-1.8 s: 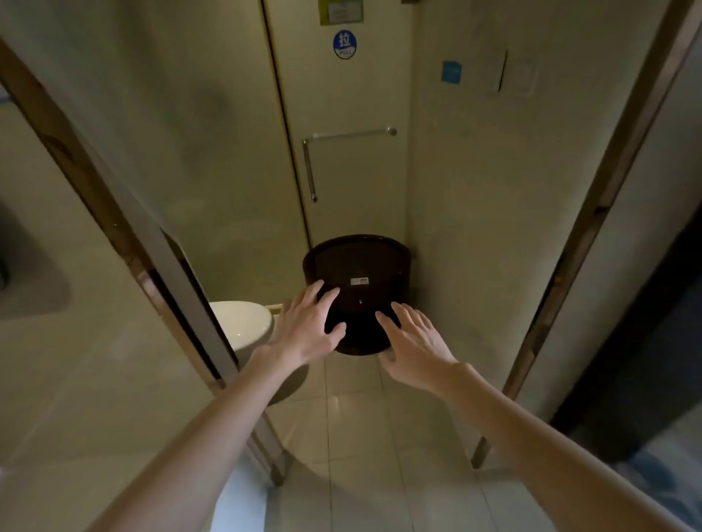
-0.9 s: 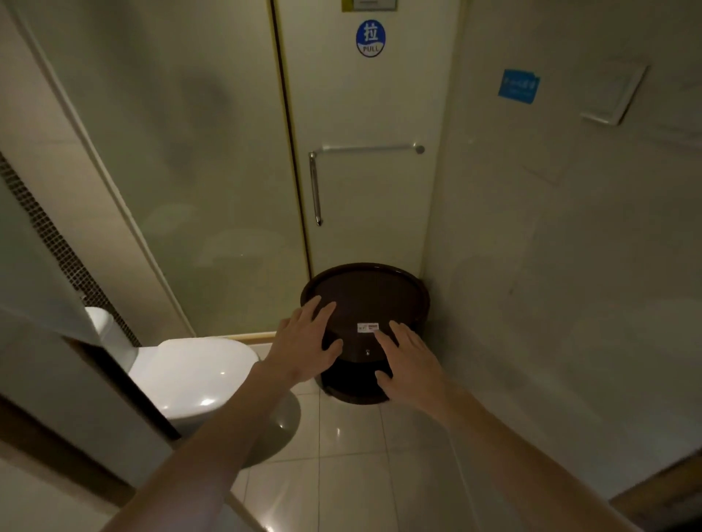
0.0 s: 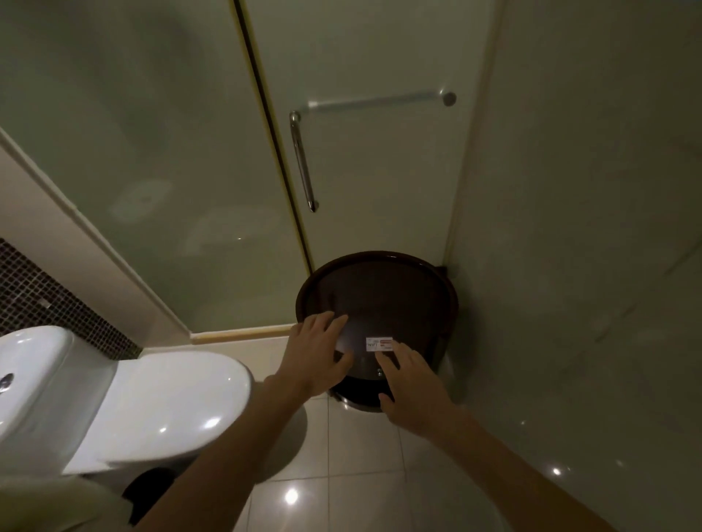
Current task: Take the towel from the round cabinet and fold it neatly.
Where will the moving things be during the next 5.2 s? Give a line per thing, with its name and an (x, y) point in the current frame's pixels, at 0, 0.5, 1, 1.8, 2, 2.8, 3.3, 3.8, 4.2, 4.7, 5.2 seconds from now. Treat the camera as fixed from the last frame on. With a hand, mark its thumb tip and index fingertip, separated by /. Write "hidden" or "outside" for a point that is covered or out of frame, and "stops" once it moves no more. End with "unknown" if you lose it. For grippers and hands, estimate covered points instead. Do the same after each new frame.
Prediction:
dark curved wooden drawer: (371, 369) (371, 369) (371, 369) (368, 369) (369, 370) (377, 406) (376, 425) stops
left hand: (352, 348)/(344, 311) (360, 350)/(359, 323) (365, 350)/(363, 330) (374, 339)/(371, 323) (374, 338)/(371, 323) (373, 339)/(370, 324) (374, 340)/(371, 324) (374, 339)/(371, 324) (373, 338)/(371, 324) (372, 339)/(370, 326) (377, 406)/(380, 381)
right hand: (374, 390)/(376, 345) (376, 380)/(376, 349) (374, 393)/(375, 372) (373, 375)/(377, 379) (373, 377)/(376, 380) (386, 435)/(384, 432) (388, 455)/(385, 453) (390, 457)/(386, 454) (377, 437)/(381, 441) (379, 405)/(376, 378) (389, 409)/(382, 372)

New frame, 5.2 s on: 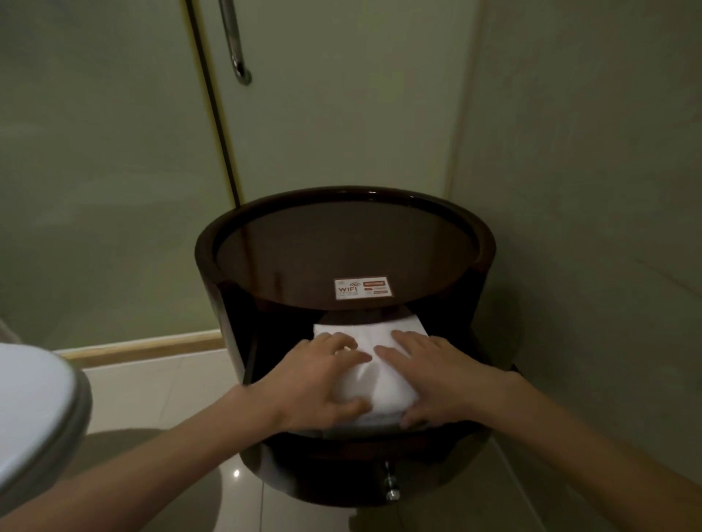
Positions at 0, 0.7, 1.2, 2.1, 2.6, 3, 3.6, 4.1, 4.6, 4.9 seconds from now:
white folded towel: (371, 374) (369, 343) (360, 261) (343, 253) (352, 259) (356, 270) stops
white folded towel: (367, 430) (367, 430) (367, 430) (367, 430) (367, 430) (367, 430) (369, 380) (365, 371) (369, 368) (376, 335)
left hand: (371, 402)/(370, 352) (361, 372)/(367, 320) (326, 232)/(338, 212) (360, 257)/(360, 231) (361, 267)/(359, 245) stops
right hand: (394, 418)/(373, 338) (384, 354)/(371, 334) (374, 235)/(369, 214) (358, 290)/(354, 255) (374, 298)/(366, 261) (387, 397)/(368, 366) (400, 432)/(361, 362) (394, 395)/(360, 349) (395, 366)/(376, 351) (395, 329)/(382, 324)

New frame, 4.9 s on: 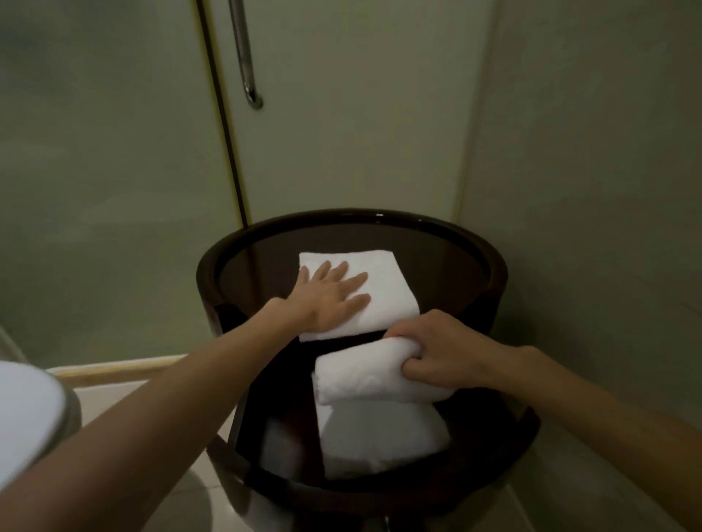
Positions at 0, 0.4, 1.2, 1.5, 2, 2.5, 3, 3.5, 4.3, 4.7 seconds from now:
white folded towel: (375, 372) (398, 343) (378, 226) (361, 179) (350, 262) (359, 274) (359, 276) (365, 274) stops
white folded towel: (382, 434) (382, 434) (382, 434) (382, 434) (382, 434) (382, 434) (382, 434) (382, 434) (362, 412) (356, 408)
left hand: (363, 295)/(363, 272) (376, 261)/(387, 276) (365, 189)/(363, 174) (333, 197)/(342, 157) (351, 260)/(348, 226) (366, 292)/(367, 255) (368, 290)/(366, 257) stops
right hand: (399, 361)/(385, 355) (411, 300)/(392, 305) (410, 213)/(405, 175) (383, 196)/(386, 162) (377, 277)/(371, 249) (380, 321)/(375, 269) (383, 324)/(377, 269) (375, 402)/(364, 384) (406, 448)/(371, 398) (393, 420)/(379, 398)

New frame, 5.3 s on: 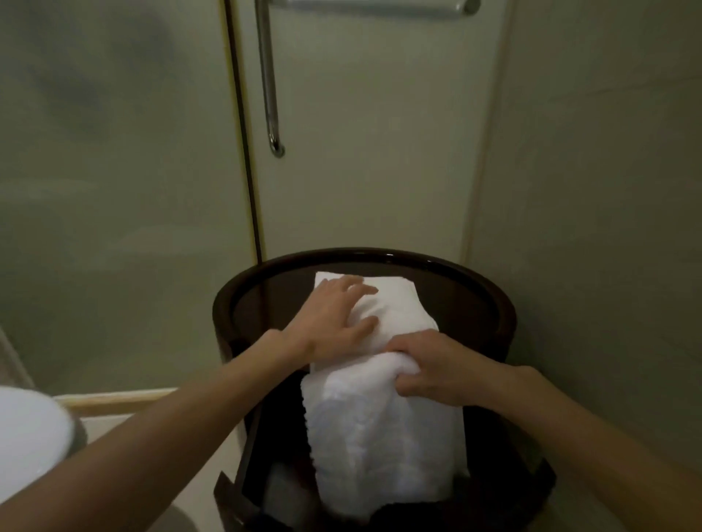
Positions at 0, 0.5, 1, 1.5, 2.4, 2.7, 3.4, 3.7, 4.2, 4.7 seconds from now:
white folded towel: (382, 430) (400, 376) (383, 337) (364, 224) (372, 281) (371, 288) (366, 295) stops
left hand: (376, 318)/(376, 288) (372, 343)/(360, 329) (368, 289)/(349, 285) (338, 183)/(340, 159) (350, 303)/(369, 265) (363, 294)/(368, 259) (370, 305)/(374, 273) (368, 304)/(367, 275) (358, 345)/(357, 288) (361, 382)/(359, 294)
right hand: (388, 381)/(376, 363) (402, 314)/(380, 300) (398, 294)/(399, 273) (406, 182)/(403, 160) (401, 316)/(404, 302) (395, 308)/(388, 273) (377, 323)/(376, 276) (378, 325)/(379, 276) (376, 342)/(375, 289) (381, 359)/(385, 289)

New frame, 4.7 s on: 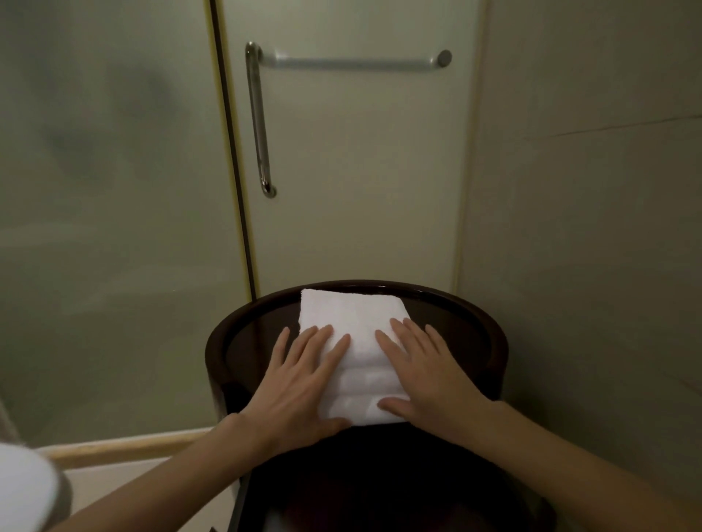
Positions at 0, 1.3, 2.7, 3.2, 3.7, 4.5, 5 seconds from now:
dark curved wooden drawer: (378, 496) outside (362, 463) stops
white folded towel: (365, 411) (365, 411) (365, 411) (365, 411) (365, 411) (364, 406) (363, 429)
white folded towel: (363, 381) (363, 381) (363, 381) (363, 381) (363, 381) (353, 385) (347, 409)
left hand: (353, 423)/(348, 332) (366, 382)/(355, 335) (359, 368)/(357, 333) (359, 369)/(357, 332) (357, 381)/(356, 324) (340, 416)/(355, 333) (335, 458)/(344, 353)
right hand: (373, 398)/(374, 326) outside/(372, 520) (365, 456)/(368, 392) (361, 440)/(366, 395) (358, 447)/(366, 398) (384, 413)/(370, 331) (385, 454)/(375, 360)

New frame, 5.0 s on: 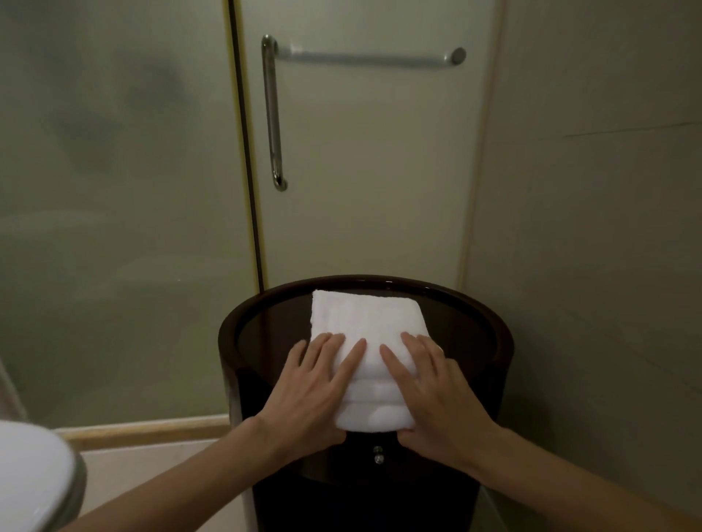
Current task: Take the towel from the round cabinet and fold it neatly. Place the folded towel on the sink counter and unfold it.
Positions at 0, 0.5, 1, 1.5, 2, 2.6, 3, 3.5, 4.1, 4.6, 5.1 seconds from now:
white folded towel: (374, 417) (376, 423) (380, 418) (376, 321) outside hidden hidden outside outside outside hidden
white folded towel: (373, 390) (375, 387) (381, 384) (377, 325) (380, 61) outside outside outside outside outside hidden
white folded towel: (370, 332) (371, 331) (370, 329) (365, 291) (358, 8) outside outside outside outside outside hidden
left hand: (346, 444)/(356, 344) (355, 432)/(364, 338) (354, 408)/(370, 333) (359, 360)/(364, 271) (336, 75)/outside outside outside outside outside outside unknown
right hand: (393, 441)/(386, 352) (404, 425)/(389, 343) (399, 410)/(397, 347) (390, 359)/(385, 283) (415, 44)/outside outside outside outside outside outside unknown

